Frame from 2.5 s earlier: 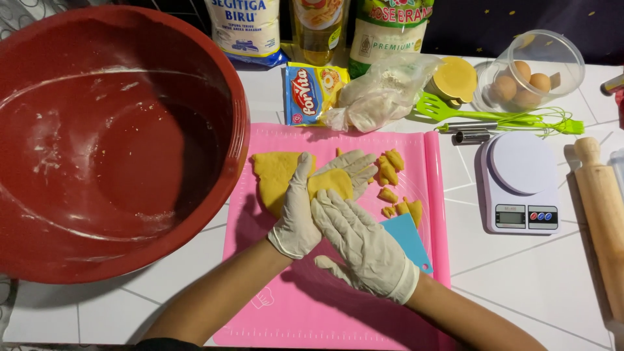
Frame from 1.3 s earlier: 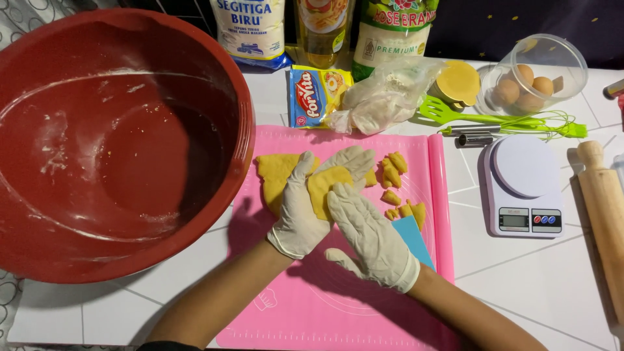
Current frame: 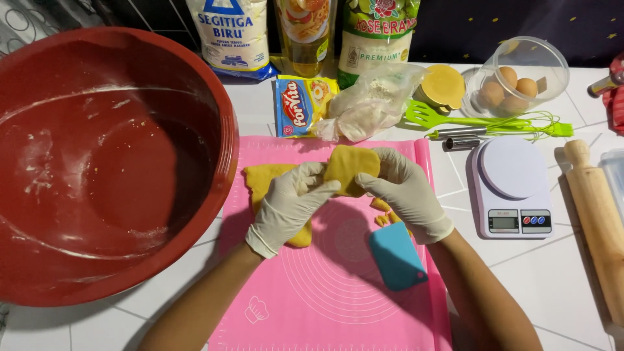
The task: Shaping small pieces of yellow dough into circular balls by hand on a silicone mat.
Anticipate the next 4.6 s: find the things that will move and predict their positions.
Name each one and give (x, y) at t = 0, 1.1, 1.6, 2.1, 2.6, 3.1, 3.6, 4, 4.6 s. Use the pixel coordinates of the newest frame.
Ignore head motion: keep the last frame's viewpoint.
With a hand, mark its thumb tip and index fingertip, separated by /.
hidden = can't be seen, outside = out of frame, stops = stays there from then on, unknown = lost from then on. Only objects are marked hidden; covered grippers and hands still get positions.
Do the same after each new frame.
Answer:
flattened yellow dough piece: (352, 170) (342, 199) (340, 197) (341, 199) (336, 197) (341, 203) (341, 204) (341, 202) (337, 195)
left hand: (345, 181)/(338, 168) (347, 191)/(344, 181) (344, 190)/(343, 180) (344, 193)/(343, 184) (338, 179)/(336, 171) (344, 193)/(343, 182) (344, 189)/(343, 180) (342, 184)/(340, 177) (334, 177)/(331, 170)
right hand: (357, 181)/(361, 162) (341, 187)/(345, 178) (356, 175)/(351, 175) (350, 179)/(347, 171) (340, 189)/(340, 166) (350, 189)/(352, 185) (344, 189)/(349, 187) (352, 181)/(352, 182) (345, 185)/(345, 173)

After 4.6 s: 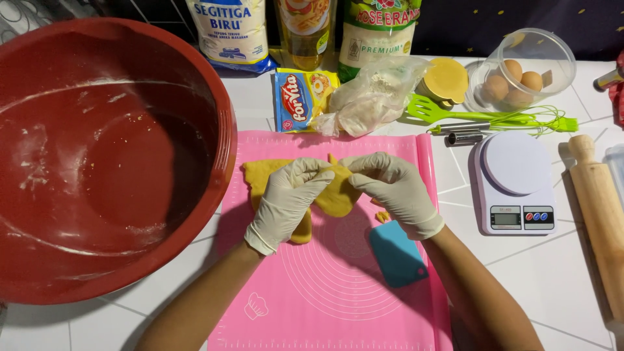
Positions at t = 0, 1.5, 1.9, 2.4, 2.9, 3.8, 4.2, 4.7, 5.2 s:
flattened yellow dough piece: (337, 190) (342, 201) (335, 179) (324, 197) (317, 190) (322, 187) (315, 184) (317, 195) (321, 184)
left hand: (334, 173)/(331, 165) (349, 184)/(343, 176) (319, 163)/(316, 158) (298, 156)/(337, 164) (318, 151)/(337, 146) (298, 150)/(346, 147) (292, 155)/(340, 152) (297, 154)/(342, 151) (312, 146)/(337, 153)
right hand: (345, 180)/(346, 168) (340, 177)/(348, 183) (346, 177)/(345, 172) (336, 194)/(340, 172) (317, 250)/(326, 187) (301, 263)/(308, 196) (297, 264)/(301, 210) (310, 247)/(317, 181) (303, 265)/(300, 204)

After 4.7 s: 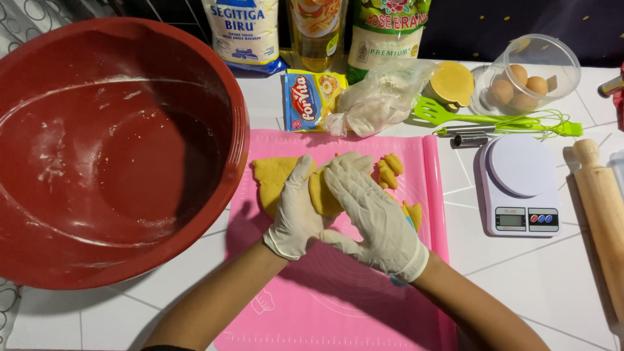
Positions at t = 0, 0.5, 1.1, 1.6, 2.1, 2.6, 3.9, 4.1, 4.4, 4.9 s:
flattened yellow dough piece: (327, 191) (331, 181) (349, 182) (357, 181) (358, 188) (362, 196) (353, 186) (354, 184) (352, 189) (350, 180)
left hand: (309, 151)/(352, 149) (324, 143)/(347, 151) (346, 175)/(346, 163) (342, 177)/(343, 169) (360, 187)/(358, 175) (362, 198)/(358, 188) (364, 191)/(356, 168) (355, 185)/(350, 168) (362, 184)/(358, 171) (352, 167)/(354, 159)
right hand: (319, 242)/(327, 177) (312, 259)/(310, 200) (355, 181)/(354, 172) (368, 176)/(367, 168) (358, 183)/(359, 168) (356, 195)/(356, 188) (351, 190)/(356, 174) (354, 185)/(359, 162) (356, 189)/(360, 171) (360, 184)/(364, 170)

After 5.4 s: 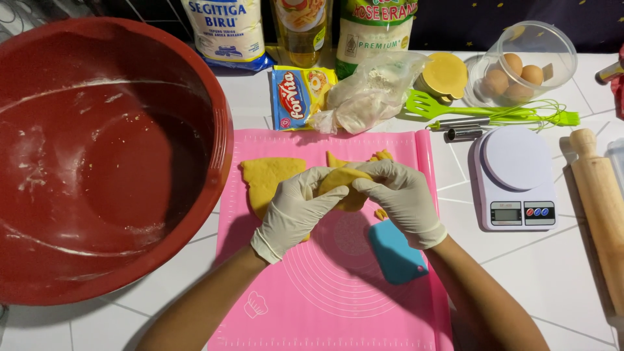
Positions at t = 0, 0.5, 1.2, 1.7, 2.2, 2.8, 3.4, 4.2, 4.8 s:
flattened yellow dough piece: (344, 187) (349, 196) (344, 191) (311, 202) (317, 190) (334, 184) (339, 195) (344, 186) (346, 191)
left hand: (354, 186)/(347, 174) (357, 200)/(352, 189) (334, 176)/(334, 177) (294, 141)/(342, 153) (307, 158)/(334, 148) (343, 182)/(340, 170) (348, 198)/(348, 188) (339, 184)/(337, 177) (344, 200)/(344, 187)
right hand: (349, 185)/(351, 176) (345, 186)/(348, 175) (347, 181)/(349, 172) (305, 244)/(307, 186) (302, 262)/(295, 202) (337, 184)/(337, 171) (337, 189)/(341, 182) (344, 184)/(348, 176) (345, 184)/(346, 160)

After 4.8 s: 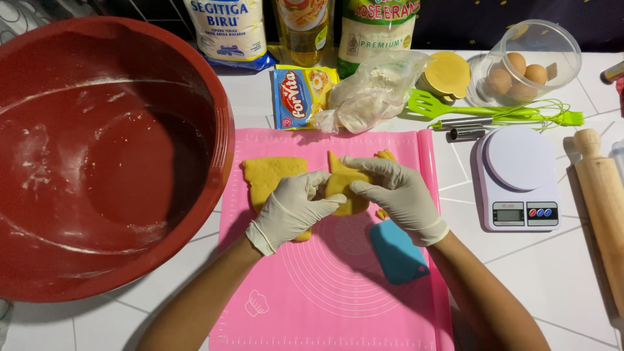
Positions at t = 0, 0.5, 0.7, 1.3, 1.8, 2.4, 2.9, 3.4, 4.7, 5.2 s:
left hand: (345, 200)/(344, 187) (349, 201)/(348, 184) (342, 195)/(341, 181) (350, 192)/(346, 175) (354, 197)/(348, 179) (343, 182)/(337, 170) (341, 188)/(337, 176) (341, 185)/(333, 174) (355, 201)/(347, 183) (350, 190)/(346, 182)
right hand: (346, 185)/(346, 161) (347, 179)/(347, 160) (341, 190)/(342, 162) (351, 181)/(354, 159) (340, 188)/(347, 172) (350, 180)/(356, 169) (350, 183)/(358, 169) (350, 181)/(354, 164) (355, 172)/(358, 164) (346, 188)/(348, 161)

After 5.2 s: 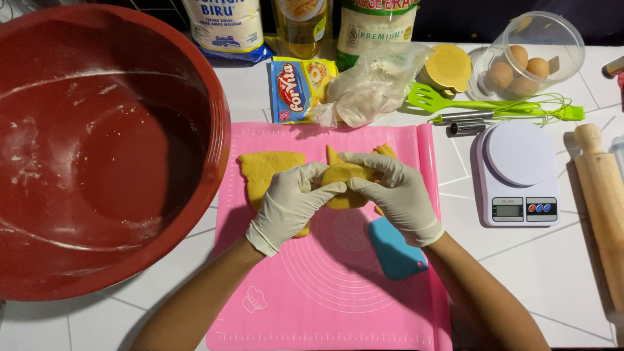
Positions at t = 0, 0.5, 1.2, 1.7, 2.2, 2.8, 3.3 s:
flattened yellow dough piece: (346, 184) (341, 182) (336, 199) (330, 211) (317, 211) (350, 205) (350, 203)
small round gold cake board: (448, 65) (448, 65) (448, 63) (446, 62) (459, 76) (355, 209) (354, 208)
left hand: (350, 185)/(345, 177) (341, 175)/(333, 168) (347, 187)/(350, 177) (310, 183)/(345, 188) (310, 199)/(322, 192) (350, 205)/(353, 174) (339, 202)/(337, 185)
right hand: (345, 183)/(347, 155) (344, 179)/(347, 156) (440, 91)/(458, 61) (428, 84)/(460, 39) (449, 86)/(467, 55) (366, 204)/(359, 176) (371, 203)/(360, 178)

